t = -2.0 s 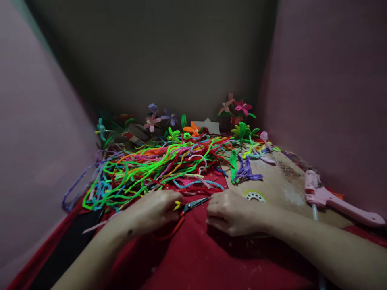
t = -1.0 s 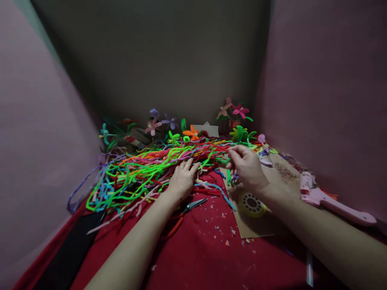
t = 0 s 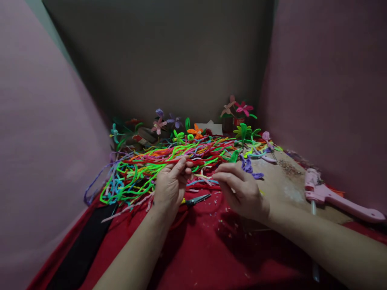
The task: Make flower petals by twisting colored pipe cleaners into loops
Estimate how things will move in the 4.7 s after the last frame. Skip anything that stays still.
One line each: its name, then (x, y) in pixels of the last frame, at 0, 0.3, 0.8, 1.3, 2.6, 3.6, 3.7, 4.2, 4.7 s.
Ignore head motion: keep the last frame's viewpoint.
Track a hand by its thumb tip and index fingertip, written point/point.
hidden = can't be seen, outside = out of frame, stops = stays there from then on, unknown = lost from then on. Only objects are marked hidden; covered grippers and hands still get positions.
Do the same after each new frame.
red pipe cleaner: (192, 164) (204, 169) (213, 170) (206, 169) (199, 167) (202, 170) (203, 169) (200, 170) (204, 170)
left hand: (188, 159)/(188, 159) (210, 173)/(210, 171) (212, 176)/(211, 178) (214, 177)/(215, 176) (211, 173)/(211, 178) (215, 176)/(212, 182) (215, 175)/(211, 181) (205, 168)/(198, 170) (213, 175)/(207, 176)
right hand: (220, 180)/(210, 176) (214, 168)/(210, 174) (213, 173)/(216, 181) (209, 179)/(215, 188) (213, 187)/(217, 182) (212, 179)/(216, 188) (211, 179)/(215, 187) (211, 182)/(212, 189) (213, 183)/(212, 190)

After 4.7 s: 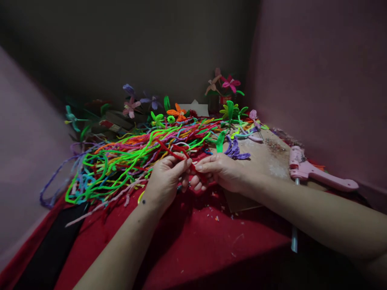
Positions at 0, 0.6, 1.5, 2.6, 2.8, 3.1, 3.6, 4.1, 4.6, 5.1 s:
red pipe cleaner: (184, 156) (185, 159) (194, 178) (187, 163) (187, 166) (189, 169) (194, 178) (194, 176) (188, 170) (186, 157)
left hand: (194, 160)/(188, 163) (195, 165)/(195, 166) (193, 174)/(190, 182) (183, 161)/(182, 167) (188, 163)/(185, 172) (187, 170)/(180, 179) (193, 174)/(190, 183) (188, 165)/(185, 173) (180, 161)/(178, 168) (167, 158)/(167, 155)
right hand: (195, 170)/(195, 177) (197, 169)/(199, 174) (202, 172)/(200, 179) (193, 169)/(196, 174) (194, 170)/(201, 177) (196, 175)/(202, 183) (195, 175)/(201, 185) (192, 178)/(201, 185) (192, 182)/(194, 180) (196, 167)/(198, 167)

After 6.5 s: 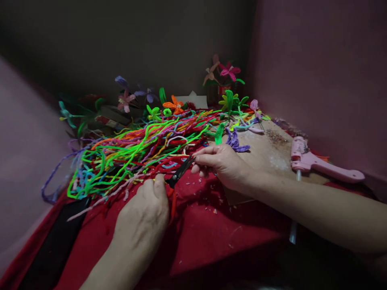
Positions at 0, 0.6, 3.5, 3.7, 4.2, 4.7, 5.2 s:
red pipe cleaner: (193, 160) (192, 162) (188, 166) (187, 166) (187, 170) (186, 178) (192, 176)
scissors with yellow and red handles: (171, 184) (171, 183) hidden (169, 203) (167, 206) (164, 205) (166, 209)
right hand: (193, 160)/(194, 164) (194, 163)/(195, 168) (194, 170)/(189, 167) (193, 171)/(189, 170) (191, 179)/(192, 175) (190, 186)/(192, 180) (192, 185)/(193, 180)

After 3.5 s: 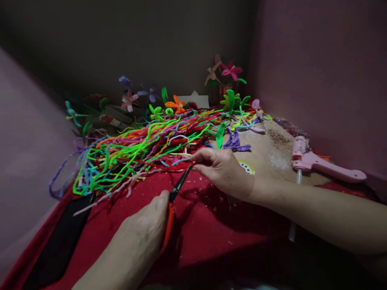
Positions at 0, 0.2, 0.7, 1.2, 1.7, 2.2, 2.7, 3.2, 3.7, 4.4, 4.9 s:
red pipe cleaner: (189, 164) (188, 164) (187, 168) (187, 176) (192, 174) (186, 165) (180, 173) (183, 171) (182, 181) (192, 170) (198, 170)
scissors with yellow and red handles: hidden (170, 200) (168, 203) (165, 202) (167, 206) (163, 201) (163, 206) stops
right hand: (195, 168)/(190, 165) (193, 169)/(190, 168) (191, 176)/(193, 173) (190, 183)/(193, 178) (192, 182)/(194, 177) (192, 167)/(196, 162) (189, 181)/(189, 176) (186, 178)/(191, 189) (185, 178)/(189, 185) (188, 168)/(192, 174) (192, 163)/(195, 168)

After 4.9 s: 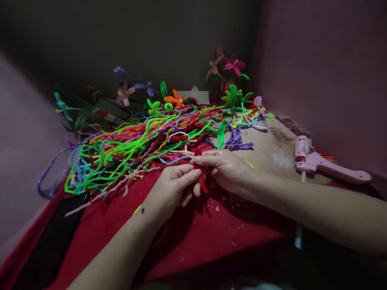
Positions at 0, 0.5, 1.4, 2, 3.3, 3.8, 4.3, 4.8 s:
left hand: (203, 170)/(201, 188) (200, 180)/(195, 190) (201, 176)/(197, 184) (199, 172)/(192, 179) (190, 172)/(190, 171) (195, 179)/(197, 180) (197, 171)/(194, 173) (202, 176)/(194, 174)
right hand: (194, 161)/(198, 166) (193, 156)/(201, 158) (195, 155)/(202, 158) (191, 167)/(195, 168) (194, 169)/(194, 167) (194, 171)/(194, 168) (195, 172)/(193, 169) (194, 167)/(194, 169)

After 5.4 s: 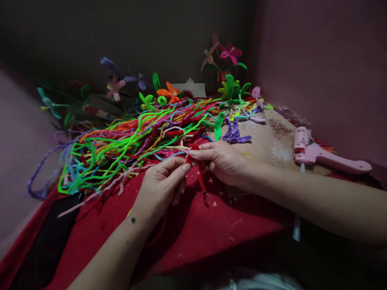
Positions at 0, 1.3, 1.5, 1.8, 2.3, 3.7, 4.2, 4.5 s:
red pipe cleaner: (194, 160) (183, 149) (184, 149) (184, 152) (185, 155) (193, 169) (194, 173) (193, 173)
left hand: (191, 166)/(191, 172) (183, 164)/(182, 168) (186, 165)/(184, 174) (185, 167)/(184, 176) (185, 168)/(184, 176) (196, 175)/(191, 179) (190, 184)/(190, 189) (185, 173)/(190, 170)
right hand: (189, 155)/(195, 160) (187, 154)/(191, 153) (189, 153)/(189, 153) (193, 157)/(191, 161) (192, 163)/(189, 170) (187, 157)/(191, 162) (187, 153)/(197, 157) (187, 154)/(193, 159)

